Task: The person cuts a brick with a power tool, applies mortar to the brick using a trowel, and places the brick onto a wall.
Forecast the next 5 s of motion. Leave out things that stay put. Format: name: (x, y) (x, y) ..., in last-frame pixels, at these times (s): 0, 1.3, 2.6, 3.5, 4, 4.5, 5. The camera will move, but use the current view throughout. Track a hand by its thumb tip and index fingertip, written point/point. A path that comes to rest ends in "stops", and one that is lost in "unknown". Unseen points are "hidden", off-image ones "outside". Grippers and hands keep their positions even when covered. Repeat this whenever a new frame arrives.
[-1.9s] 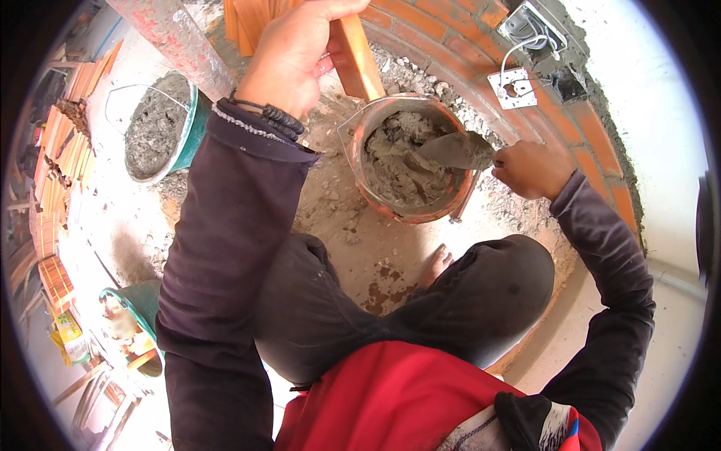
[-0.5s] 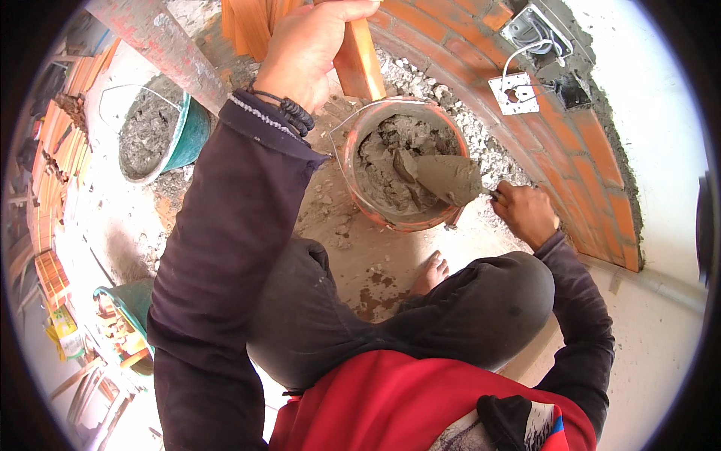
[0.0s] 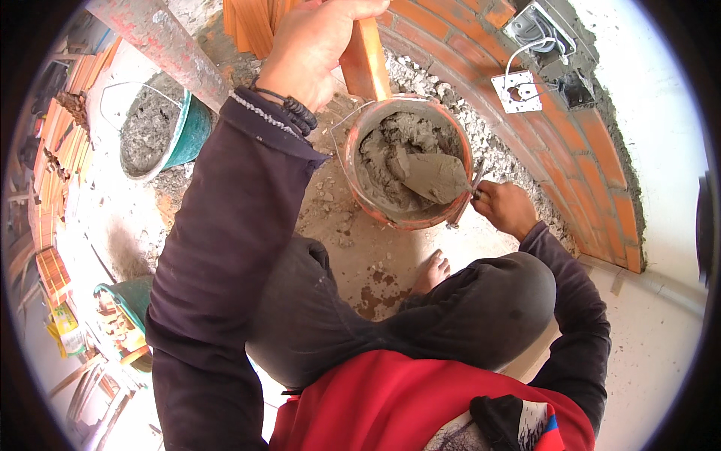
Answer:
steel trowel with wooden handle: (444, 179) (473, 20) (482, 75) (457, 179) (456, 182) (424, 158) (415, 161)
orange ribbed brick slip: (364, 51) (327, 28) (338, 25) (348, 46) (364, 54) stops
left hand: outside/(369, 9) (339, 2)/(329, 12) outside/(339, 5) outside/(348, 0) outside/(370, 5) outside/(359, 4) outside/(368, 6)
right hand: (477, 203)/(478, 193) (471, 73)/(478, 80) (499, 140)/(504, 142) (509, 168)/(512, 163) (502, 186)/(506, 181) (472, 167)/(482, 159) (455, 183)/(465, 176)

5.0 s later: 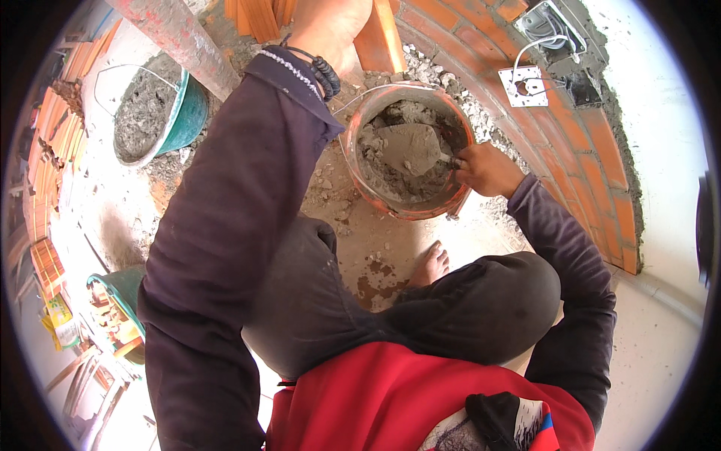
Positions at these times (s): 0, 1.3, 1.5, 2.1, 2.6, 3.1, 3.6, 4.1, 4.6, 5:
steel trowel with wooden handle: (419, 150) (500, 24) (508, 20) (511, 30) (505, 68) (465, 152) (442, 164) (437, 173) (443, 178) (469, 153)
orange ribbed brick slip: (379, 34) (326, 7) (328, 8) (327, 10) (334, 12) (361, 20) (365, 25) (364, 26) (346, 8) (339, 3)
right hand: (459, 175)/(469, 168) (486, 68)/(490, 85) (486, 62)/(487, 78) (501, 64)/(490, 76) (499, 112)/(486, 124) (516, 159)/(521, 156) (489, 167)/(491, 161) (473, 202)/(466, 188) (469, 212)/(467, 204) (475, 198)/(473, 193)

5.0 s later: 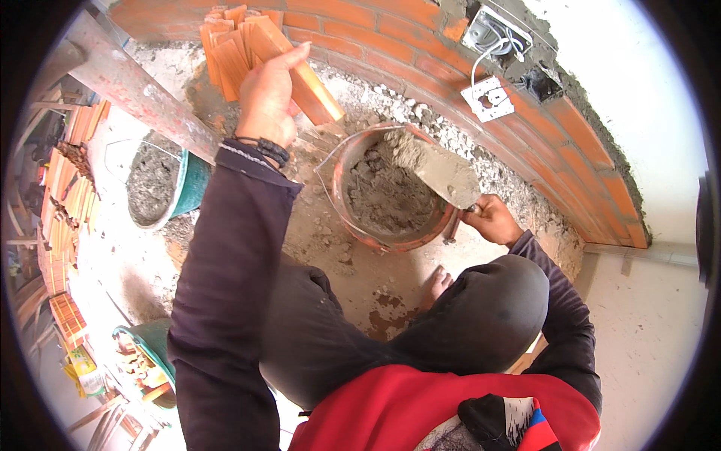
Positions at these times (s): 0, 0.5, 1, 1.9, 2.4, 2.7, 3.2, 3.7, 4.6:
steel trowel with wooden handle: (448, 177) (437, 46) (419, 13) (453, 59) (414, 30) (405, 30) (422, 18) (438, 29) (441, 61)
left hand: (304, 46)/(297, 57) (296, 54)/(283, 64) (295, 57)/(291, 67) (302, 57)/(293, 64) (302, 58)/(287, 65) (297, 59)/(284, 68) (300, 58)/(295, 66) (305, 56)/(292, 64) (301, 55)/(288, 64)
right hand: (462, 218)/(460, 214) (439, 97)/(446, 110) (420, 56)/(423, 71) (453, 97)/(445, 110) (421, 61)/(414, 83) (411, 63)/(410, 86) (417, 50)/(406, 66) (424, 66)/(419, 81) (443, 103)/(430, 113)

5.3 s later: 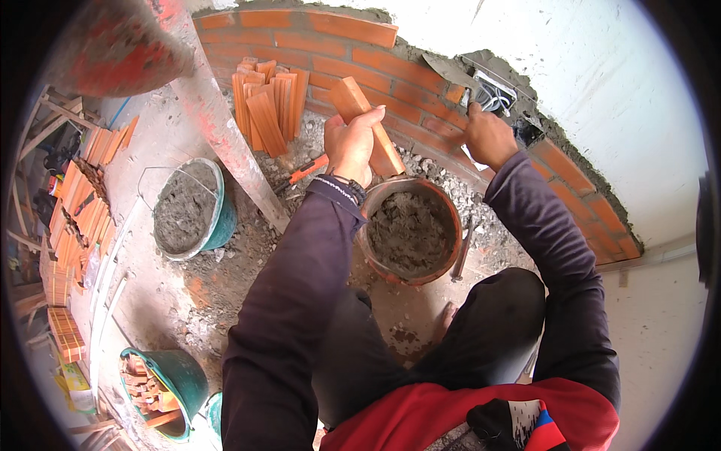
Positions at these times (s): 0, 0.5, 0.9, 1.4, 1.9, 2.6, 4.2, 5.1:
steel trowel with wooden handle: (456, 76) (446, 68) (437, 64) (445, 64) (430, 59) (459, 71) (453, 91) (437, 96)
orange ribbed brick slip: (370, 127) (372, 127) (372, 127) (370, 127) (375, 126) (368, 127) (351, 137) (355, 138)
left hand: (381, 109)/(354, 113) (386, 109)/(360, 113) (385, 109)/(359, 114) (382, 108)/(354, 113) (386, 108)/(358, 113) (381, 108)/(359, 112) (356, 115)/(346, 119) (363, 117)/(354, 121)
right hand: (472, 122)/(476, 118) (443, 121)/(469, 102) (449, 110)/(459, 101) (449, 113)/(472, 99) (450, 100)/(454, 94) (481, 120)/(483, 113) (439, 94)/(431, 96) (433, 135)/(438, 135)

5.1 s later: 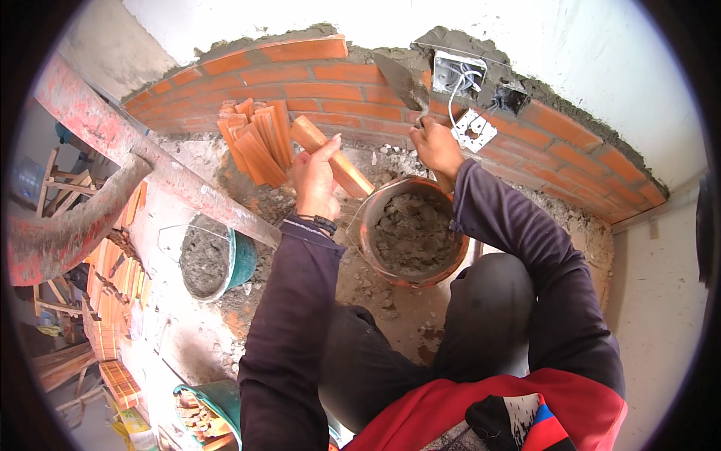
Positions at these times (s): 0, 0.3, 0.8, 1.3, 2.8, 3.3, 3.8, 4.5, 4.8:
steel trowel with wooden handle: (408, 89) (432, 95) (449, 130) (479, 221) (187, 252) (208, 249) (208, 250) (221, 285) (228, 289)
orange ribbed brick slip: (332, 158) (329, 160) (326, 161) (314, 182) (248, 325) (248, 325) (214, 308) (219, 353) (160, 268)
teal bucket of mortar: (214, 258) (214, 258) (214, 258) (214, 258) (214, 258) (214, 258) (203, 273) (191, 334) (180, 341)
left hand: (333, 137)/(329, 141) (328, 141)/(323, 144) (324, 141)/(319, 146) (292, 147)/(313, 150) (231, 329)/(238, 319) (232, 331)/(239, 317) (200, 321)/(205, 302) (204, 362)/(210, 346) (135, 270)/(143, 259)
right hand: (414, 130)/(421, 128) (438, 139)/(443, 139) (466, 170)/(465, 182) (515, 233)/(512, 223) (200, 237)/(203, 230) (215, 235)/(217, 228) (211, 231)/(212, 222) (223, 269)/(222, 258) (233, 277)/(239, 271)

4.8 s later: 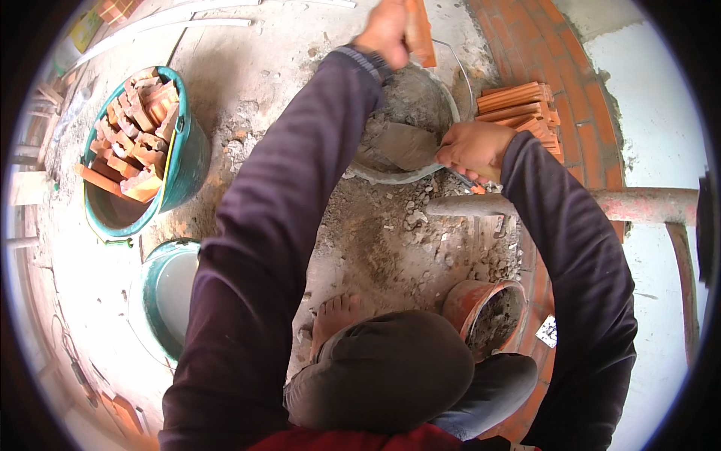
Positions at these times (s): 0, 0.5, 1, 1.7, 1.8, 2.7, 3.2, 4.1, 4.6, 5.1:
steel trowel with wooden handle: (410, 148) (416, 150) (438, 132) (440, 138) (445, 136) (448, 145) (458, 126) (430, 126) (417, 143) (460, 135)
orange ribbed brick slip: (418, 28) (385, 16) (344, 112) (380, 128) (384, 127) (395, 139) (310, 143) (321, 175) (326, 158) (382, 124)
left hand: outside/(432, 0) outside (308, 89)/(331, 89) (333, 100)/(373, 96) (333, 97)/(377, 96) (357, 81)/(409, 90) (257, 121)/(305, 108) (275, 163)/(310, 146) (281, 143)/(311, 131) (336, 93)/(378, 98)
right hand: (438, 160)/(449, 170) (444, 177)/(451, 192) (451, 214)/(452, 199) (447, 228)/(454, 192) (449, 227)/(459, 194) (453, 222)/(463, 206) (488, 198)/(495, 181) (448, 133)/(464, 148) (440, 152)/(445, 173) (457, 230)/(456, 216)

